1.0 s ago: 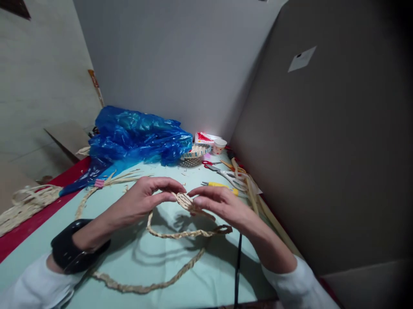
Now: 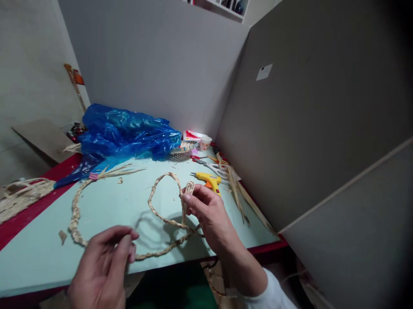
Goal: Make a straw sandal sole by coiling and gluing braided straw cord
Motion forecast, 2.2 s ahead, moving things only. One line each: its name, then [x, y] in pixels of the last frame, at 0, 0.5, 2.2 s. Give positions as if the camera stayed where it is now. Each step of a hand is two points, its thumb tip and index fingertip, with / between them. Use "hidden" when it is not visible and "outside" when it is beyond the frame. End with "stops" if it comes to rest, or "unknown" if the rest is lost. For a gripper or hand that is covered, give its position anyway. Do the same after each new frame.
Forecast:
coiled straw sole with braided cord: [188, 191] [179, 208] [167, 195]
left hand: [135, 230]/[132, 229] [177, 215]/[177, 219] [153, 206]/[156, 205]
right hand: [180, 195]/[183, 197] [174, 213]/[175, 213] [210, 184]/[215, 189]

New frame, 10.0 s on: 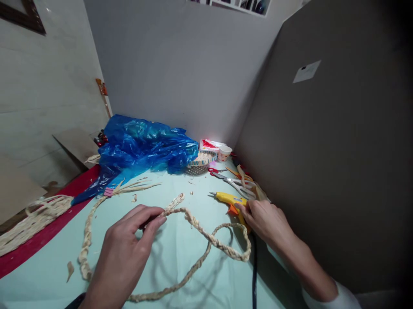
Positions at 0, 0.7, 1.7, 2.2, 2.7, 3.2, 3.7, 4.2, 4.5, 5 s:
coiled straw sole with braided cord: [173, 204] [184, 213] [195, 228] [193, 226] [192, 228] [190, 227] [192, 232] [197, 243] [200, 232] [197, 232]
left hand: [163, 217]/[163, 219] [172, 225]/[174, 225] [178, 234]/[184, 234] [186, 234]/[181, 219] [183, 235]/[186, 224] [185, 231]/[184, 224] [186, 234]/[188, 232] [193, 247]/[194, 243] [198, 231]/[201, 235] [203, 227]/[200, 226]
right hand: [237, 202]/[252, 220] [216, 214]/[211, 213] [207, 226]/[198, 219] [208, 227]/[199, 220] [211, 239]/[204, 216] [216, 228]/[210, 229] [216, 234]/[210, 235] [214, 244]/[214, 246] [208, 221]/[210, 229] [203, 221]/[204, 228]

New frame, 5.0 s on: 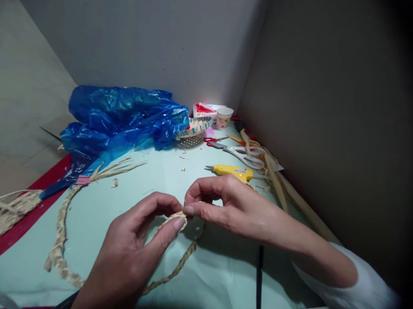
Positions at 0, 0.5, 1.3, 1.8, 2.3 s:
coiled straw sole with braided cord: [176, 221] [169, 229] [166, 239] [145, 245] hidden
left hand: [186, 213]/[182, 213] [180, 207]/[172, 210] [178, 210]/[177, 221] [156, 213]/[151, 208] unknown
right hand: [183, 207]/[189, 214] [188, 207]/[178, 212] [184, 199]/[178, 210] [218, 170]/[200, 153] [245, 188]/[251, 191]

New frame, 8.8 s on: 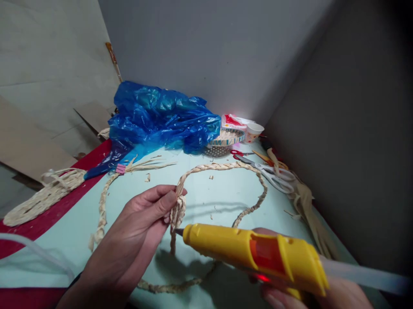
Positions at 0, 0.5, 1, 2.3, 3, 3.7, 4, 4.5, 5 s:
coiled straw sole with braided cord: [177, 213] [174, 213] [177, 222] [179, 221] [178, 220] [173, 215] stops
yellow hot glue gun: hidden [309, 208] [295, 218] stops
left hand: [182, 191]/[182, 189] [178, 190]/[178, 188] [191, 200]/[184, 200] [195, 198]/[187, 198] [191, 200]/[186, 198] [182, 192]/[176, 190] [179, 190]/[170, 190] [177, 189]/[169, 192] [175, 187]/[163, 190]

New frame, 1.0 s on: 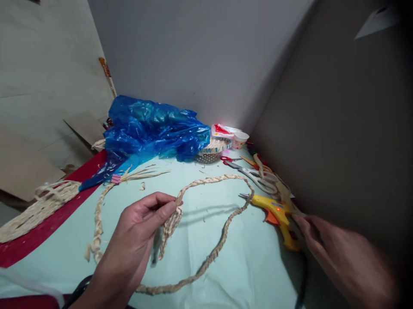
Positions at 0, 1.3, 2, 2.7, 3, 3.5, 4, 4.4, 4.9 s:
coiled straw sole with braided cord: [171, 223] [173, 222] [172, 222] [167, 218] [166, 216] [166, 217] [166, 217] [168, 210] [182, 224]
left hand: [183, 203]/[177, 203] [186, 201]/[180, 202] [184, 203]/[179, 201] [175, 197]/[170, 195] [173, 194]/[164, 196] [171, 194]/[163, 197] [169, 192]/[158, 196] [162, 192]/[157, 190] [178, 210]/[176, 212]

